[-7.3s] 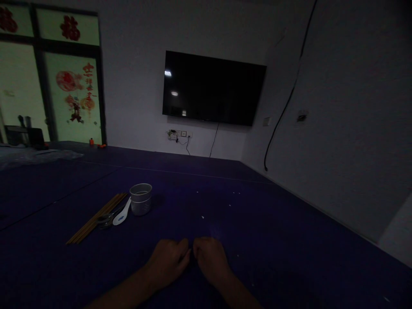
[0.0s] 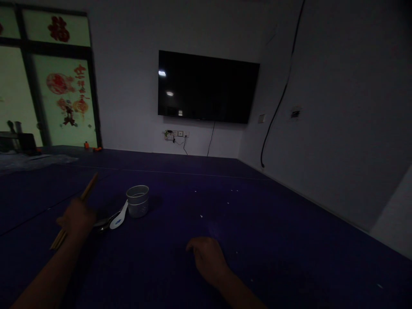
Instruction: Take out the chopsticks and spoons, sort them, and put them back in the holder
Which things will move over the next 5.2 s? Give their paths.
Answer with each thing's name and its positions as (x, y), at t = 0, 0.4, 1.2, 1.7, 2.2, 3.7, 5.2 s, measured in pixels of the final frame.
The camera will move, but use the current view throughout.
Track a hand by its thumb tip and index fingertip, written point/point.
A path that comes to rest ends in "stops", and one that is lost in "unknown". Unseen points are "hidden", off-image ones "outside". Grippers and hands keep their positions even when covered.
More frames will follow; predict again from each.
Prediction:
bundle of wooden chopsticks: (76, 211) (106, 198) (183, 243) stops
left hand: (91, 206)/(87, 203) (116, 188)/(109, 180) (186, 236)/(187, 232) (183, 230)/(185, 220) (180, 235)/(187, 221) (173, 232)/(170, 242) (180, 231)/(183, 233)
right hand: (197, 250)/(183, 252) (196, 248)/(181, 249) (189, 255)/(175, 232) (187, 253)/(171, 235) (189, 250)/(173, 247) (186, 249)/(175, 243) (181, 255)/(178, 235)

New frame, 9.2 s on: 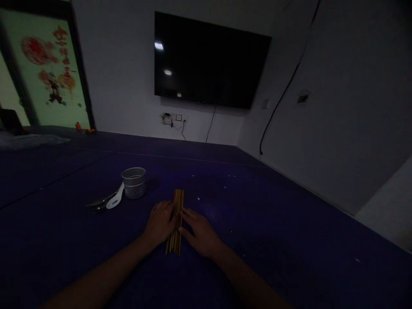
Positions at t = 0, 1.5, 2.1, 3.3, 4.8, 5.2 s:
left hand: (175, 213)/(178, 206) (176, 215)/(174, 219) (175, 216)/(173, 218) (174, 214)/(171, 220) (174, 213)/(176, 208) (174, 212)/(176, 208)

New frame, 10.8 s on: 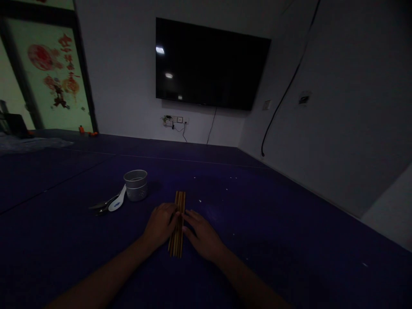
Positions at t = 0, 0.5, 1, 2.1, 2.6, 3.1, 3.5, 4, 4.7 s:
round metal utensil holder: (136, 185) (136, 185) (136, 184) (219, 197) (218, 198) (218, 198) (225, 199) stops
left hand: (178, 212)/(181, 210) (155, 191)/(155, 178) (137, 186)/(139, 179) (161, 195)/(157, 202) (137, 193)/(130, 189) (128, 196)/(119, 200) (125, 195)/(120, 203) unknown
right hand: (182, 229)/(179, 215) (182, 227)/(180, 214) (182, 227)/(179, 214) (208, 203)/(224, 191) (208, 203)/(227, 190) (209, 203)/(232, 190) (215, 201)/(240, 191) (212, 206)/(230, 190) (194, 220)/(186, 214)

